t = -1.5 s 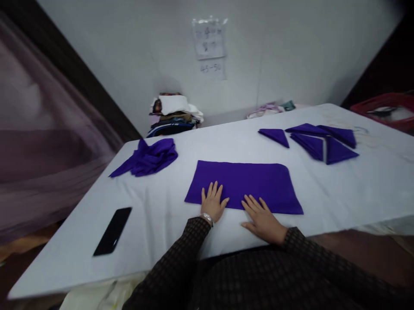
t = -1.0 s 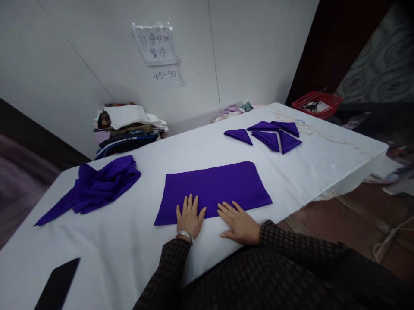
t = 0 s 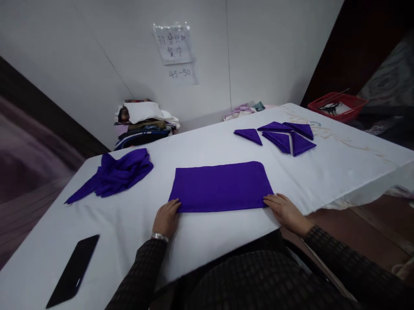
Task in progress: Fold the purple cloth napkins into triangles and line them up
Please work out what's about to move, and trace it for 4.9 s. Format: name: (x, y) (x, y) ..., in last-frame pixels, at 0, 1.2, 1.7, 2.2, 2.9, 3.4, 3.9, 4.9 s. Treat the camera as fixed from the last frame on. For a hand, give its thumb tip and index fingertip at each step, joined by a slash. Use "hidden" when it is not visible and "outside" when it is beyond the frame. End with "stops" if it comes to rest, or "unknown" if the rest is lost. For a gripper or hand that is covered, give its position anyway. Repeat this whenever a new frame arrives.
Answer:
purple cloth napkin: (221, 187) (212, 188) (212, 186) (212, 186) (212, 186) (212, 186) (212, 186) (216, 186)
left hand: (175, 214)/(182, 204) (171, 178)/(170, 179) (197, 182)/(192, 174) (197, 181)/(191, 174) (197, 180)/(191, 173) (197, 179)/(190, 172) (217, 201)/(217, 195) (267, 189)/(264, 186)
right hand: (274, 207)/(260, 202) (244, 154)/(243, 153) (193, 189)/(192, 176) (233, 163)/(234, 154) (211, 205)/(210, 187) (248, 180)/(249, 168) (271, 180)/(270, 181) (268, 184)/(271, 185)

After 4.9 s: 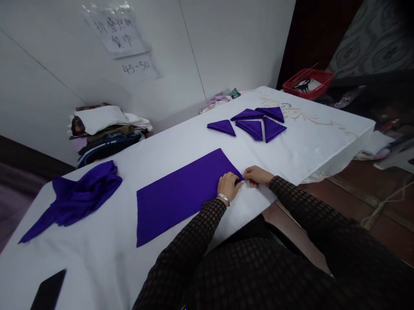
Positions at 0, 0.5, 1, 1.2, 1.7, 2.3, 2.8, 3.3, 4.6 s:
purple cloth napkin: (186, 192) (186, 193) (185, 193) (185, 193) (185, 193) (185, 194) (187, 192) (194, 191) (194, 192)
left hand: (241, 183)/(239, 180) (235, 172)/(237, 174) (239, 178)/(243, 177) (239, 179)/(243, 178) (240, 181)/(243, 178) (238, 180)/(242, 178) (234, 186)/(238, 183) (167, 234)/(170, 221) (137, 242)/(135, 239)

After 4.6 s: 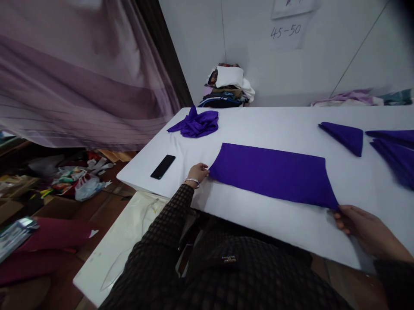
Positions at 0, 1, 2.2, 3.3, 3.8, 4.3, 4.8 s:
purple cloth napkin: (272, 173) (271, 173) (270, 173) (269, 172) (261, 166) stops
left hand: (209, 171)/(208, 168) (209, 175)/(210, 176) (210, 173)/(210, 173) (237, 179)/(234, 166) (233, 176)/(232, 164) unknown
right hand: (336, 207)/(338, 214) (336, 207)/(337, 215) (331, 207)/(331, 219) (327, 209)/(327, 218) (330, 198)/(325, 191) (264, 194)/(272, 178) (306, 201)/(317, 187)

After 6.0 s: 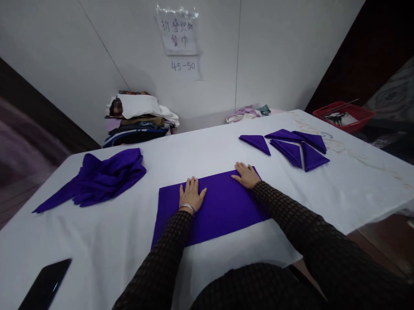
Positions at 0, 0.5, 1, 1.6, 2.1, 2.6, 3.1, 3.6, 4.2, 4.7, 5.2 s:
right hand: (232, 175)/(234, 166) (239, 173)/(243, 163) (240, 173)/(243, 164) (242, 174)/(245, 164) (241, 174)/(244, 164) (223, 169)/(227, 160) (198, 174)/(200, 165) (239, 160)/(241, 153) stops

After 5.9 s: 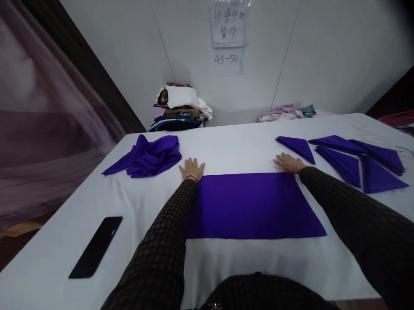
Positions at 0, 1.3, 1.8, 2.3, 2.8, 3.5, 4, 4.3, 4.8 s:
left hand: (203, 164)/(195, 159) (201, 163)/(194, 159) (201, 163)/(193, 158) (272, 158)/(263, 153) (247, 160)/(238, 154) (193, 166)/(186, 162) stops

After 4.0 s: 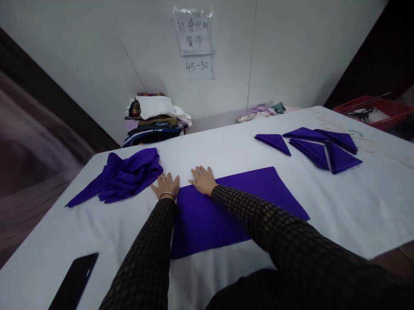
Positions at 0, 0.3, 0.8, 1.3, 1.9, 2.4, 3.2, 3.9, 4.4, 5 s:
purple cloth napkin: (233, 207) (233, 207) (233, 207) (242, 206) (240, 205) (226, 207) (226, 212) stops
left hand: (177, 176)/(170, 173) (177, 176)/(169, 174) (177, 176)/(170, 174) (173, 187)/(173, 185) (191, 183)/(188, 180) (186, 220)/(184, 222) (214, 221)/(205, 204) (213, 225)/(203, 207) (212, 225)/(201, 208) (211, 228)/(202, 209)
right hand: (190, 179)/(192, 169) (209, 172)/(211, 163) (255, 159)/(255, 152) (277, 172)/(271, 166) (272, 170)/(270, 170) (227, 145)/(225, 140) (233, 196)/(231, 181) (224, 218)/(219, 196) (207, 184)/(206, 172) (212, 157)/(215, 149)

